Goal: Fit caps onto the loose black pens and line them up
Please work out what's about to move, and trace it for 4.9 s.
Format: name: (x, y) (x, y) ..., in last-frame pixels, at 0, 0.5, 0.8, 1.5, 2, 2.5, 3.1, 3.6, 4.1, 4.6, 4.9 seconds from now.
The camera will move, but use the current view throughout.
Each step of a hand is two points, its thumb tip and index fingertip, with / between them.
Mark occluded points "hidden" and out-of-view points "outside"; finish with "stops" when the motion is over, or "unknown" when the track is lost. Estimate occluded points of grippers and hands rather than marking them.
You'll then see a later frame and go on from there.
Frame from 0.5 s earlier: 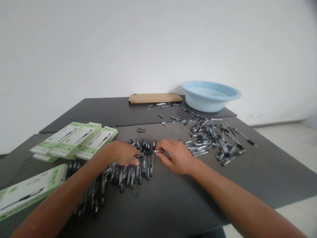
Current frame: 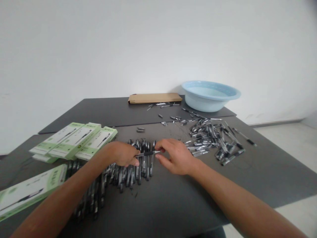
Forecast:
pen cap with black clip: hidden hidden hidden hidden hidden hidden hidden hidden (164, 134) (164, 140) (162, 145)
right hand: (157, 157)/(157, 152) (158, 157)/(157, 151) (158, 155)/(158, 150) (156, 158)/(157, 153) (154, 156)/(158, 155) (155, 154)/(159, 158) (181, 113)/(181, 114) (171, 118)/(173, 117) (164, 132)/(163, 129) (167, 140)/(168, 138) (163, 146)/(164, 144)

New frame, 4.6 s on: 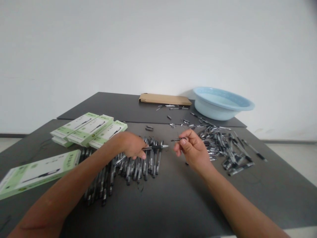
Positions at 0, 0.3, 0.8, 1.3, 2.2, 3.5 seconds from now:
black gel pen with clear barrel: (150, 148) (150, 149) (151, 149) (152, 151) (151, 152) (156, 153)
pen cap with black clip: (178, 139) (175, 144) (173, 146) (170, 149) (169, 151) (174, 153)
left hand: (144, 158)/(140, 159) (144, 158)/(140, 160) (145, 159)/(142, 159) (146, 160)/(145, 157) (144, 160)/(147, 152) (149, 159)/(152, 151)
right hand: (181, 140)/(181, 138) (177, 145)/(177, 143) (173, 149)/(173, 147) (169, 152)/(170, 149) (168, 154)/(168, 151) (165, 161)/(163, 149)

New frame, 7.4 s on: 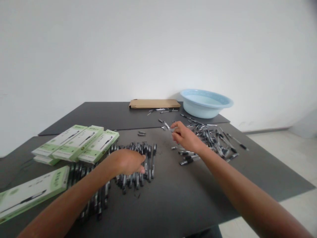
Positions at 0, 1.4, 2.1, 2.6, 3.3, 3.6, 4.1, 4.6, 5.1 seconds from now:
black gel pen with clear barrel: (172, 132) (163, 144) (182, 134) (181, 139) (183, 133) (181, 129) (166, 140) (162, 145) (156, 155)
left hand: (143, 170)/(145, 159) (143, 169)/(145, 161) (145, 174)/(145, 166) (146, 173)/(144, 166) (146, 173)/(144, 168) (145, 173)/(144, 170) (145, 165)/(146, 150) (149, 166)/(148, 143) (152, 168)/(154, 143)
right hand: (174, 134)/(171, 129) (166, 146)/(164, 149) (183, 135)/(181, 137) (182, 141)/(181, 141) (181, 135)/(178, 136) (182, 132)/(178, 128) (173, 139)/(173, 137) (169, 143)/(168, 141) (161, 156)/(163, 151)

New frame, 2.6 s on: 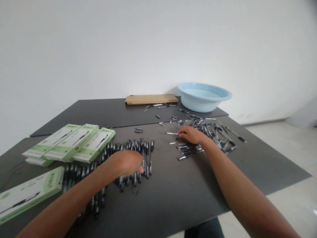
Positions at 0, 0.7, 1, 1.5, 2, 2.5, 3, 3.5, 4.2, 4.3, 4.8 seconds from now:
black gel pen with clear barrel: (179, 134) (180, 128) (178, 124) (163, 136) (159, 141) (152, 151) (146, 151) (145, 152) stops
left hand: (142, 170)/(141, 164) (143, 170)/(141, 165) (142, 171)/(141, 167) (141, 162)/(142, 147) (145, 164)/(145, 140) (148, 165)/(150, 139) (144, 161)/(145, 139) (141, 160)/(146, 141) (140, 161)/(144, 147) stops
right hand: (180, 136)/(178, 136) (179, 130)/(176, 131) (179, 127)/(175, 124) (170, 134)/(169, 133) (165, 139)/(165, 137) (157, 153)/(159, 148) (157, 146)/(164, 155) (157, 149)/(161, 155) (157, 151)/(158, 152) (158, 152)/(157, 150) (155, 150)/(155, 153)

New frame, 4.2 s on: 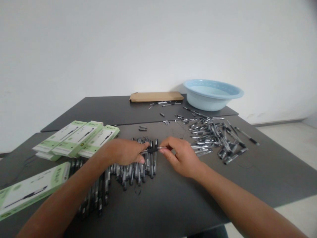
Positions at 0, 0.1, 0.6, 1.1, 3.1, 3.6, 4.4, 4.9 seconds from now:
left hand: (143, 161)/(148, 145) (143, 161)/(147, 147) (141, 161)/(146, 147) (141, 161)/(145, 149) (138, 161)/(144, 152) (137, 160)/(142, 149) (139, 161)/(144, 152) (138, 162)/(143, 155)
right hand: (161, 151)/(162, 152) (162, 152)/(161, 150) (159, 151)/(159, 153) (159, 153)/(158, 149) (161, 149)/(161, 151) (164, 144)/(161, 141) (162, 150)/(161, 148) (158, 152)/(157, 150)

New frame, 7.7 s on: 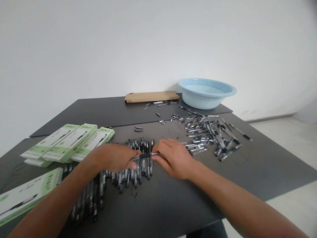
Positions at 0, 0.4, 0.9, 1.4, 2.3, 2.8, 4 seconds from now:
pen cap with black clip: hidden hidden hidden hidden (176, 134) (167, 149) (158, 152)
left hand: (135, 167)/(139, 160) (134, 166)/(139, 159) (134, 166)/(139, 157) (132, 163)/(138, 151) (134, 165)/(140, 155) (135, 166)/(140, 157) (137, 167)/(140, 158)
right hand: (153, 159)/(155, 156) (151, 160)/(154, 156) (151, 160)/(154, 160) (195, 132)/(194, 132) (176, 139)/(173, 133) (167, 153)/(165, 150) (158, 155)/(156, 154)

